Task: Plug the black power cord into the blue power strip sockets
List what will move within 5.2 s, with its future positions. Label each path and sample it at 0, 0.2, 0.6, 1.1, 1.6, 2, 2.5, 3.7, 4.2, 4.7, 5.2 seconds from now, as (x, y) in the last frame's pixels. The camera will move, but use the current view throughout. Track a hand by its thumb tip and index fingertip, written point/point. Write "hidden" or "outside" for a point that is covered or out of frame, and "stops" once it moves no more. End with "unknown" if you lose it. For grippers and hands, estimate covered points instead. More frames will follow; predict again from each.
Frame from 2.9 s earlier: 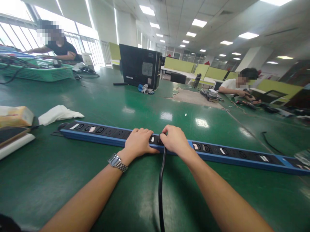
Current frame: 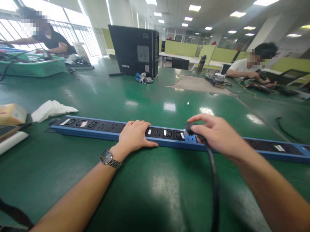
black power cord with plug: (215, 173) (188, 174) (150, 176) (207, 175) (205, 175) (248, 175) (246, 174) (152, 174) (202, 174) (203, 178) (243, 180)

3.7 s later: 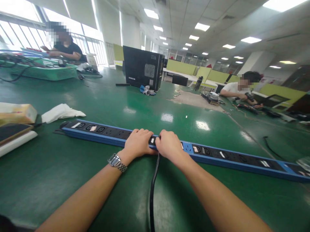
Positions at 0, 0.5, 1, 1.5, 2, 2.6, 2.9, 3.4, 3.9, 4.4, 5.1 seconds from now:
black power cord with plug: (153, 182) (199, 185) (200, 187) (235, 192) (228, 190) (162, 181) (153, 184) (203, 186) (201, 186) (246, 191) (238, 191)
right hand: (160, 138)/(161, 138) (191, 143)/(189, 144) (199, 138)/(198, 138) (220, 148)/(218, 149) (219, 144)/(217, 146) (162, 136)/(162, 138) (160, 136)/(160, 136) (191, 142)/(190, 145) (191, 143)/(189, 144) (221, 145)/(221, 147) (219, 149)/(218, 150)

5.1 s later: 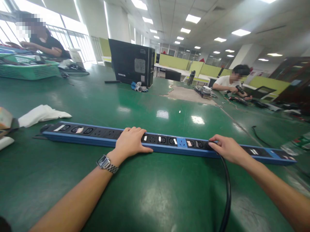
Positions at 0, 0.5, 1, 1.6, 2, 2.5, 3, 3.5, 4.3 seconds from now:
black power cord with plug: (228, 180) (159, 179) (153, 178) (189, 182) (239, 178) (228, 184) (229, 172) (160, 178) (155, 179)
right hand: (211, 142)/(210, 143) (157, 134)/(157, 136) (158, 128)/(158, 128) (182, 140)/(182, 141) (233, 116)/(231, 116) (212, 142)/(211, 143) (211, 125)/(208, 127) (157, 133)/(157, 135) (155, 134)/(155, 135)

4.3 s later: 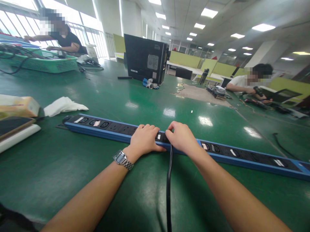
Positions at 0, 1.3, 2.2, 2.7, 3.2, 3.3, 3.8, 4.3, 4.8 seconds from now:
black power cord with plug: (169, 178) (224, 184) (247, 193) (197, 183) (159, 180) (160, 181) (211, 184) (211, 184) (255, 192)
right hand: (169, 132)/(168, 133) (217, 128)/(215, 130) (227, 147)/(225, 148) (189, 132)/(188, 133) (166, 134)/(166, 133) (167, 133)/(167, 132) (202, 138)/(201, 140) (209, 133)/(207, 134) (231, 146)/(229, 147)

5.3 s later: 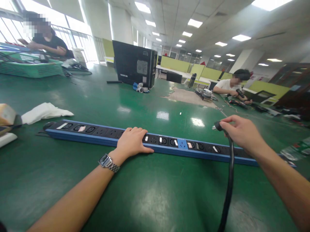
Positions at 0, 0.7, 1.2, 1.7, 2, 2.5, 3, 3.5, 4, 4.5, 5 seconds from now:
black power cord with plug: (231, 173) (152, 182) (199, 184) (188, 185) (230, 183) (230, 183) (199, 176) (150, 183) (196, 181) (190, 185) (236, 184)
right hand: (213, 128)/(213, 130) (154, 135)/(154, 135) (188, 137)/(187, 139) (187, 135)/(187, 136) (213, 138)/(212, 139) (212, 144)/(210, 145) (187, 129)/(188, 132) (154, 135)/(154, 135) (186, 137)/(185, 139) (184, 138)/(184, 139) (214, 143)/(213, 145)

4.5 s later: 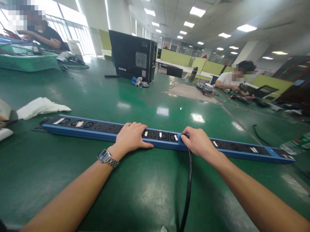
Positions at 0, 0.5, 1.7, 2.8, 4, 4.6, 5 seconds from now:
black power cord with plug: (190, 180) (236, 180) (158, 174) (195, 176) (229, 173) (152, 175) (155, 174)
right hand: (185, 134)/(185, 135) (216, 140)/(214, 141) (157, 129)/(156, 131) (186, 134)/(186, 136) (218, 134)/(219, 137) (157, 128)/(156, 129) (156, 130)/(156, 132)

